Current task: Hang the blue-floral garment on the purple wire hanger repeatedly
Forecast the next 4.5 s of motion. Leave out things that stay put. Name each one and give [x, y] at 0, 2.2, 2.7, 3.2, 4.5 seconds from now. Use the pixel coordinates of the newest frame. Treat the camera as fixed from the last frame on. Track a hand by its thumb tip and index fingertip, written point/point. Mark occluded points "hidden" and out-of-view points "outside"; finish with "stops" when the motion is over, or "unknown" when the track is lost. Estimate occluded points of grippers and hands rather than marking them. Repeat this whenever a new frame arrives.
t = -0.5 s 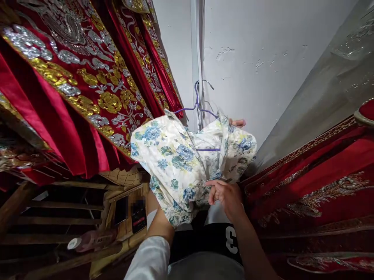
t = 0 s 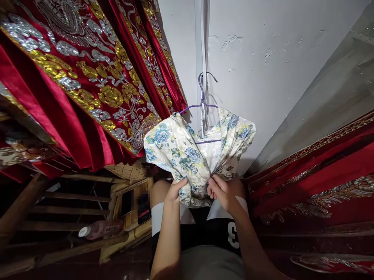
blue-floral garment: [196, 159] [198, 145] [210, 162] [217, 193] [201, 167]
right hand: [207, 179]/[209, 186] [208, 156]/[209, 163] [213, 175]/[216, 185] [219, 164]/[208, 177] [227, 147]/[231, 149]

